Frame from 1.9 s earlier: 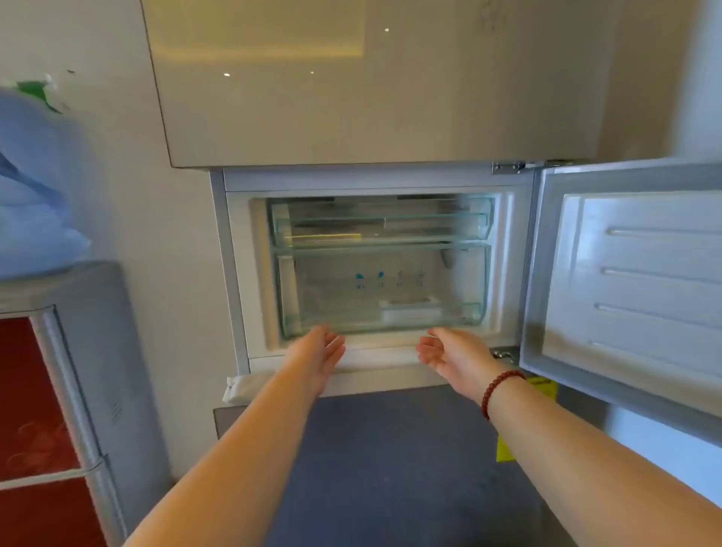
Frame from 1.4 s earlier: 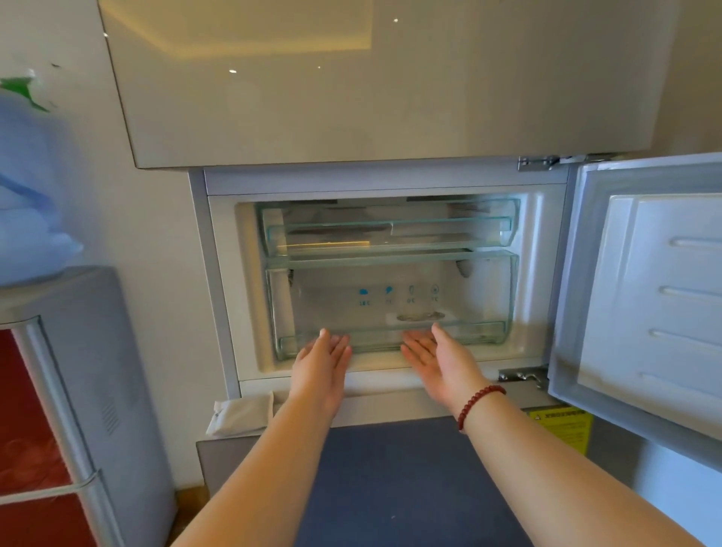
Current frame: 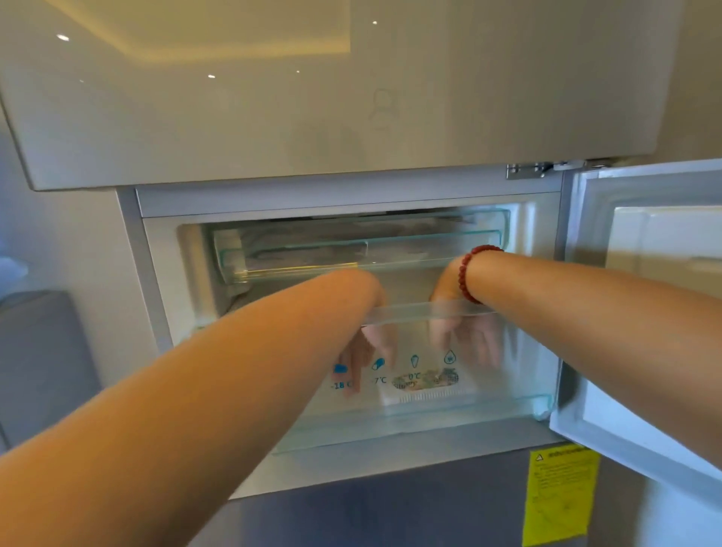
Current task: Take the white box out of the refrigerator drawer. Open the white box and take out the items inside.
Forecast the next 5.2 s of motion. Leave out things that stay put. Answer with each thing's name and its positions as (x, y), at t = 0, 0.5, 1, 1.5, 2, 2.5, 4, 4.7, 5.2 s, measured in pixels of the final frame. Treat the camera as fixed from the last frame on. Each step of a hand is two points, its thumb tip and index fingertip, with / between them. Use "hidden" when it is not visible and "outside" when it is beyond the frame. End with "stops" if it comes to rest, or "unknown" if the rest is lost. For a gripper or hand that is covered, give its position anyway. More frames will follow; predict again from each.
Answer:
clear plastic refrigerator drawer: (384, 374) (384, 374) (384, 374) (384, 374) (384, 374) (372, 346) (370, 334) stops
white slotted box base: (426, 396) (408, 384) (403, 330) (384, 283) outside (342, 429) (326, 496) (352, 486) (339, 465)
white box lid with colorful label: (426, 380) (405, 367) (399, 314) (381, 261) outside (334, 418) (323, 485) (321, 459) (435, 470)
white sachet: hidden hidden hidden hidden hidden hidden hidden (353, 449) (336, 428)
left hand: (396, 364)/(365, 352) (390, 364)/(375, 350) (400, 312)/(390, 322) (362, 238)/(366, 246) (338, 486)/(333, 418) (330, 402)/(327, 368) (354, 491)/(334, 426) (356, 487)/(332, 427) (336, 463)/(325, 418)

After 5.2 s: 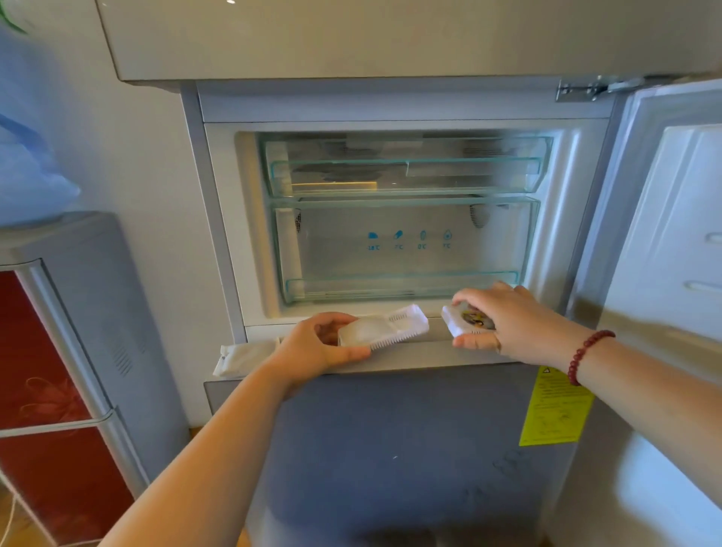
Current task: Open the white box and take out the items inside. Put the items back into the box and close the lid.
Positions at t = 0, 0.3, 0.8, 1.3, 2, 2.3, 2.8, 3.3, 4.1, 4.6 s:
white slotted box base: (384, 330) (385, 336) (397, 342) (385, 376) (399, 373) (396, 371) (391, 364) (381, 366) (376, 383) (387, 384)
white box lid with colorful label: (472, 319) (482, 349) (512, 376) stops
white sachet: (245, 359) (245, 359) (245, 359) (245, 359) (245, 359) (245, 359) (245, 359) (257, 364) (365, 372) (391, 386)
white sachet: (368, 330) (368, 337) (380, 348) (367, 377) (319, 341) (318, 353) (316, 352) (311, 357) stops
left hand: (369, 355)/(359, 322) (370, 361)/(358, 323) (382, 373)/(367, 329) (362, 368)/(358, 364) (313, 322)/(313, 315) (312, 339)/(311, 332) (342, 352)/(333, 331) (271, 386)/(268, 342) (334, 383)/(367, 355) (393, 398)/(393, 352)
right hand: (450, 341)/(449, 304) (465, 353)/(458, 332) (432, 300)/(435, 300) (416, 341)/(402, 341) (437, 347)/(422, 349) (435, 345)/(421, 348) (427, 344)/(412, 346) (417, 349)/(401, 349) (385, 356)/(370, 357) (392, 357)/(374, 357)

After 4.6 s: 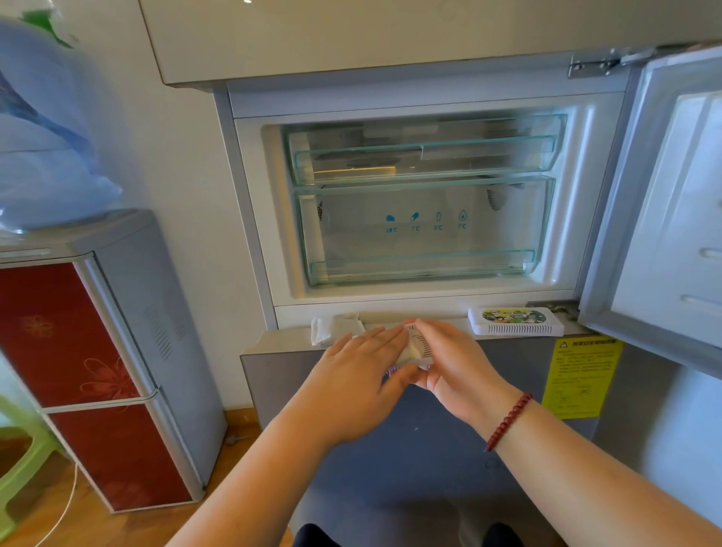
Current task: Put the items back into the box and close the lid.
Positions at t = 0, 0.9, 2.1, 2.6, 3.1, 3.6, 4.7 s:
white slotted box base: (406, 354) (394, 350) (406, 353) (415, 362) (426, 362) (423, 367) (417, 367)
white box lid with colorful label: (514, 319) (514, 319) (514, 319) (495, 324) (380, 344) hidden (338, 388)
white sachet: (407, 345) (391, 345) (401, 347) (402, 356) (402, 361) (390, 371) hidden
left hand: (411, 364)/(411, 325) (374, 367)/(358, 326) (392, 365)/(388, 338) (382, 351)/(385, 338) (400, 353)/(397, 330) (395, 350)/(405, 331) (379, 342)/(399, 337)
right hand: (411, 330)/(394, 329) (406, 364)/(404, 322) (447, 314)/(442, 314) (488, 328)/(481, 310) (428, 316)/(403, 312) (408, 326)/(381, 316) (402, 348)/(377, 325)

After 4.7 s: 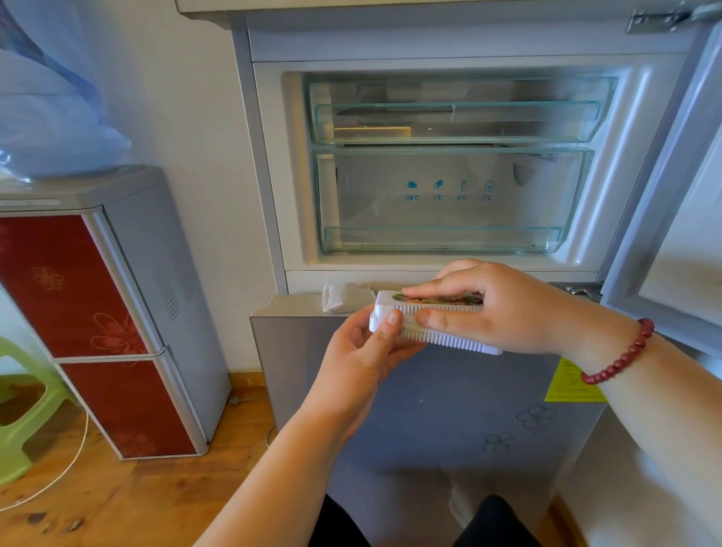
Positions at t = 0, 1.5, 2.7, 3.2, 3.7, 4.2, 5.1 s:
white slotted box base: (435, 336) (431, 334) (396, 300) (394, 301) (396, 308) (400, 322) (418, 326)
white box lid with colorful label: (434, 305) (432, 301) (396, 276) (394, 279) (397, 288) (403, 301) (419, 299)
left hand: (398, 308)/(417, 306) (396, 304)/(401, 294) (346, 288)/(354, 256) (343, 289)/(355, 258) (341, 292)/(369, 280) (339, 294)/(403, 299) (387, 312)/(388, 299)
right hand: (424, 315)/(396, 291) (419, 318)/(392, 284) (469, 276)/(440, 252) (439, 313)/(426, 261) (430, 316)/(420, 272) (409, 336)/(411, 291) (459, 285)/(424, 327)

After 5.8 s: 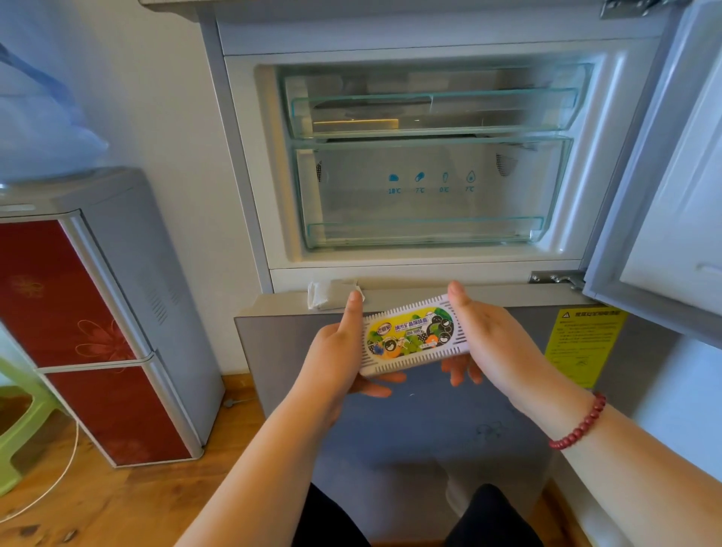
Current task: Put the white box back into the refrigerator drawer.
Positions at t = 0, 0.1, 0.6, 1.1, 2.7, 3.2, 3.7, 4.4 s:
clear plastic refrigerator drawer: (428, 192) (428, 192) (428, 192) (424, 195) (447, 224) stops
white slotted box base: (414, 344) (412, 345) (447, 304) (496, 236) (461, 160) (448, 207) (436, 245) (436, 245)
white box lid with colorful label: (411, 334) (409, 336) (449, 284) (502, 216) (454, 144) (444, 195) (436, 235) (436, 235)
left hand: (362, 292)/(395, 333) (358, 293)/(391, 335) (371, 245)/(398, 280) (363, 231)/(362, 232) (392, 167)/(386, 180) unknown
right hand: (448, 283)/(422, 336) (443, 286)/(415, 326) (493, 259)/(461, 293) (534, 224)/(513, 232) (455, 132)/(473, 150) unknown

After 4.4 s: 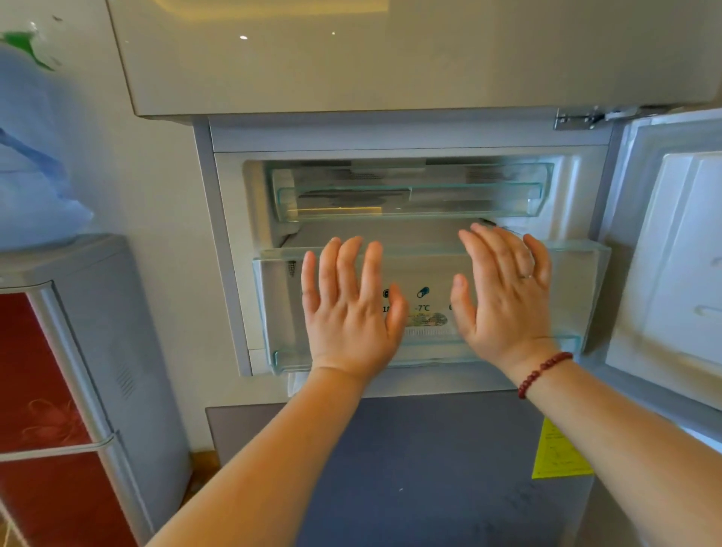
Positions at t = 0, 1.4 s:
clear plastic refrigerator drawer: (429, 307) (409, 276)
left hand: (389, 285)/(369, 249) (398, 324)/(388, 273)
right hand: (458, 272)/(466, 236) (425, 254)/(441, 212)

